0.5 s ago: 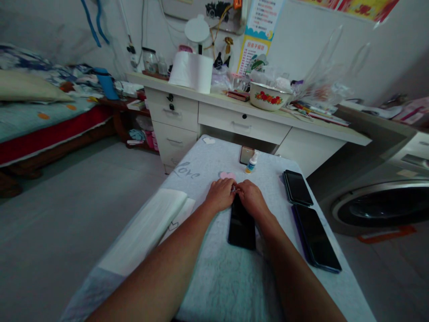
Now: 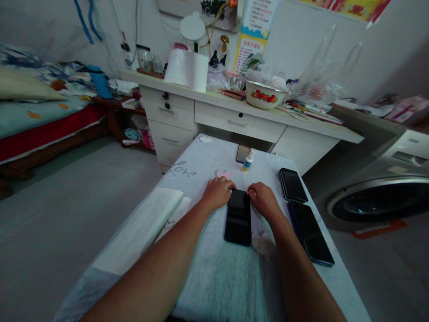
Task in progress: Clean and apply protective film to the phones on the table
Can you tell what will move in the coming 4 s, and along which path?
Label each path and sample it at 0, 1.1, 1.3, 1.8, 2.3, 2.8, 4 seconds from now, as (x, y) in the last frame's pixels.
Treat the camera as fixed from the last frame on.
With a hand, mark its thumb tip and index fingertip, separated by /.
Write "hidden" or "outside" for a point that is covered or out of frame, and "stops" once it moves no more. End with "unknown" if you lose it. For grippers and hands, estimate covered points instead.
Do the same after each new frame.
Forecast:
right hand: (250, 191)/(248, 193) (240, 188)/(237, 190) (235, 187)/(232, 188) (244, 189)/(242, 191) (234, 187)/(231, 188) (248, 190)/(245, 191) (243, 189)/(240, 191)

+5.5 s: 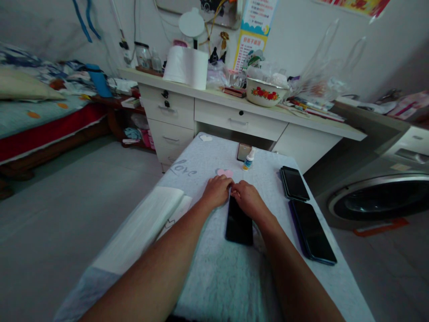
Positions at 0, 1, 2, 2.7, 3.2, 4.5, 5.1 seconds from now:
right hand: (234, 190)/(232, 194) (233, 190)/(230, 192) (238, 187)/(235, 189) (250, 195)/(247, 196) (243, 191)/(241, 192) (241, 189)/(239, 191) (250, 189)/(248, 191)

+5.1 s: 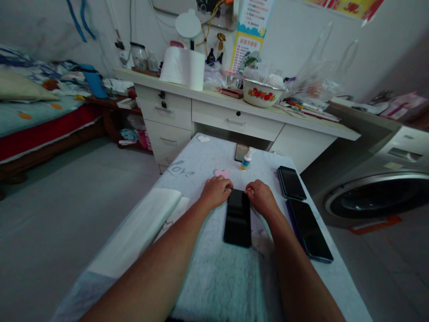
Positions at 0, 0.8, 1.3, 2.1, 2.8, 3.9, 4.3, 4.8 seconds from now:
right hand: (248, 190)/(246, 191) (245, 190)/(244, 191) (240, 188)/(238, 191) (245, 189)/(243, 191) (252, 202)/(249, 203) (237, 186)/(234, 189) (233, 186)/(231, 188) (250, 191)/(248, 193)

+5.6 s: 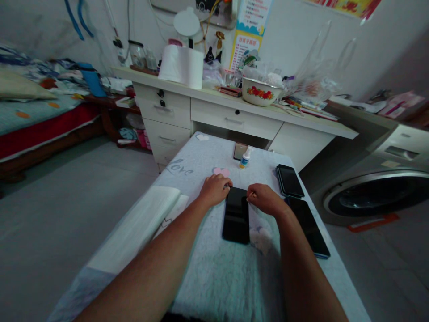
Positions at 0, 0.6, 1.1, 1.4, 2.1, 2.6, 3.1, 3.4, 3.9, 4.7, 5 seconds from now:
right hand: (251, 197)/(248, 200) (241, 186)/(238, 188) (233, 185)/(231, 187) (244, 187)/(242, 189) (240, 186)/(238, 188) (232, 184)/(227, 185) (231, 186)/(227, 188) (231, 189)/(227, 192) (230, 202)/(226, 207) (233, 186)/(229, 187) (231, 195)/(227, 198)

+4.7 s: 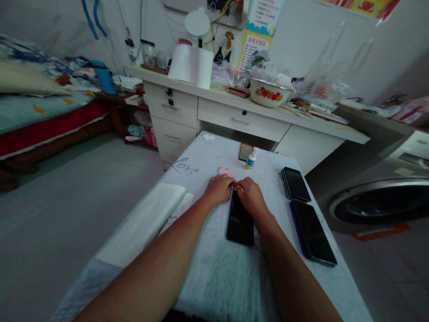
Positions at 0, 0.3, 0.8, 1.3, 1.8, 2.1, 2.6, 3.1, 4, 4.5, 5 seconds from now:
small white cleaning wipe: (235, 188) (233, 193) (233, 190) (234, 187) (237, 186) (244, 188) (236, 187) hidden hidden hidden hidden
right hand: (238, 187)/(234, 188) (237, 196)/(233, 199) (236, 195)/(232, 199) (237, 186)/(233, 186) (242, 186)/(238, 187) (247, 187)/(244, 188) (241, 186)/(237, 187) (254, 190)/(251, 191) (257, 212)/(254, 212) (257, 202)/(254, 202) (256, 199)/(252, 199)

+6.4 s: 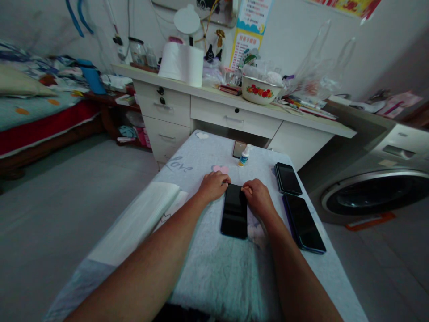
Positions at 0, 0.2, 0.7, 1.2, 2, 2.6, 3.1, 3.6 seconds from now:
right hand: (245, 189)/(242, 190) (242, 197)/(239, 198) (242, 197)/(240, 197) (245, 186)/(243, 188) (247, 187)/(245, 188) (233, 182)/(230, 184) stops

